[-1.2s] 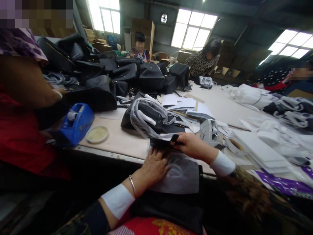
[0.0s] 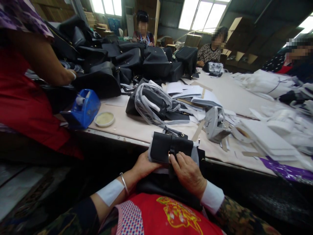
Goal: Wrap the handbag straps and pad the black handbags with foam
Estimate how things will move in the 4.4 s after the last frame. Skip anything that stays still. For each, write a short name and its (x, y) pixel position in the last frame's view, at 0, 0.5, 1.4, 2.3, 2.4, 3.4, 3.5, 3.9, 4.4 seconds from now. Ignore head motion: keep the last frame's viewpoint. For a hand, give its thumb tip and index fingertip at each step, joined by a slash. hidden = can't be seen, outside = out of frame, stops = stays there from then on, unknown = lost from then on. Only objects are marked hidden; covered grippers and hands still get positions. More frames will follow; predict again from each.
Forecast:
black handbag with buckle flap and white foam sheet: (174, 166) (174, 169) (183, 170) (185, 169) (184, 169) (183, 170) stops
left hand: (166, 164)/(161, 154) (167, 167)/(164, 156) (175, 162)/(174, 150) (180, 159)/(177, 147) (180, 159)/(177, 147) (181, 161)/(182, 149) (182, 161)/(182, 147) (178, 159)/(180, 149) (179, 157)/(181, 148)
right hand: (177, 163)/(170, 156) (178, 165)/(171, 157) (188, 154)/(182, 152) (191, 156)/(187, 154) (191, 156)/(187, 154) (188, 153)/(181, 151) (188, 151)/(182, 150) (188, 152)/(181, 149) (190, 154)/(181, 151)

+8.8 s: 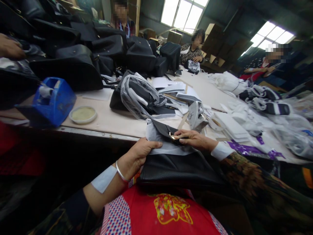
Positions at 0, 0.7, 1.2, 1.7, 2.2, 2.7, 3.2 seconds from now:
black handbag with buckle flap and white foam sheet: (173, 157) (173, 156) (175, 156) (174, 159) (173, 161) (167, 163) (164, 165)
right hand: (179, 142)/(173, 141) (176, 145)/(170, 145) (174, 148)/(170, 148) (177, 146)/(170, 142) (179, 144)/(173, 142) (170, 158)/(167, 145) (193, 154)/(189, 142)

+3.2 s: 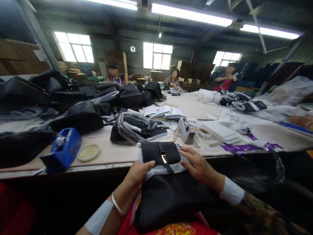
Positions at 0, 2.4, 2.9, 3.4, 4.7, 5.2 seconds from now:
black handbag with buckle flap and white foam sheet: (166, 183) (185, 102) (184, 105) stops
black handbag with gold zipper and wrapped straps: (137, 128) (137, 128) (137, 128) (137, 128) (156, 157) (165, 162)
left hand: (157, 163)/(155, 157) (188, 107)/(188, 108) (160, 104)/(160, 105) (123, 112)/(120, 111) (140, 160)/(140, 153) (138, 177)/(141, 173)

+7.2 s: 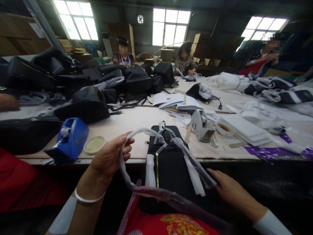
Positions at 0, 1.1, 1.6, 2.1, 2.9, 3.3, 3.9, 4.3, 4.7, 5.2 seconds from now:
black handbag with gold zipper and wrapped straps: (172, 170) (166, 168) (168, 171) (167, 171) (169, 173) (168, 169) (168, 172) (166, 175) (169, 171) (171, 174)
left hand: (129, 138)/(131, 136) (142, 155)/(138, 166) (149, 197)/(149, 182) (143, 187)/(146, 195) (165, 157)/(164, 164) (160, 181)/(158, 192) (161, 187)/(158, 199) (146, 148)/(145, 153) (149, 120)/(150, 119) (161, 143)/(170, 148)

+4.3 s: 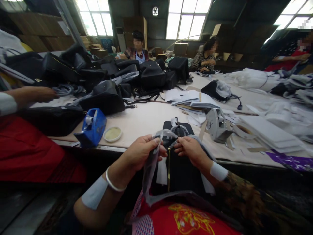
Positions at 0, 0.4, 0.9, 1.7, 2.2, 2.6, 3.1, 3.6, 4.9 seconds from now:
black handbag with gold zipper and wrapped straps: (182, 167) (187, 163) (188, 167) (188, 166) (186, 167) (187, 166) (185, 163) (183, 165) (186, 164)
left hand: (164, 139)/(163, 144) (165, 113)/(166, 113) (179, 136)/(186, 142) (177, 136)/(179, 139) (172, 146)/(173, 147) (175, 156)/(173, 161) (172, 154)/(176, 159) (175, 157)/(175, 160) (174, 162)/(177, 168)
right hand: (176, 138)/(175, 143) (163, 175)/(162, 177) (182, 126)/(181, 127) (176, 148)/(177, 154) (178, 153)/(175, 155) (176, 153)/(173, 156) (174, 151)/(171, 153) (179, 150)/(179, 154) (170, 159)/(169, 156)

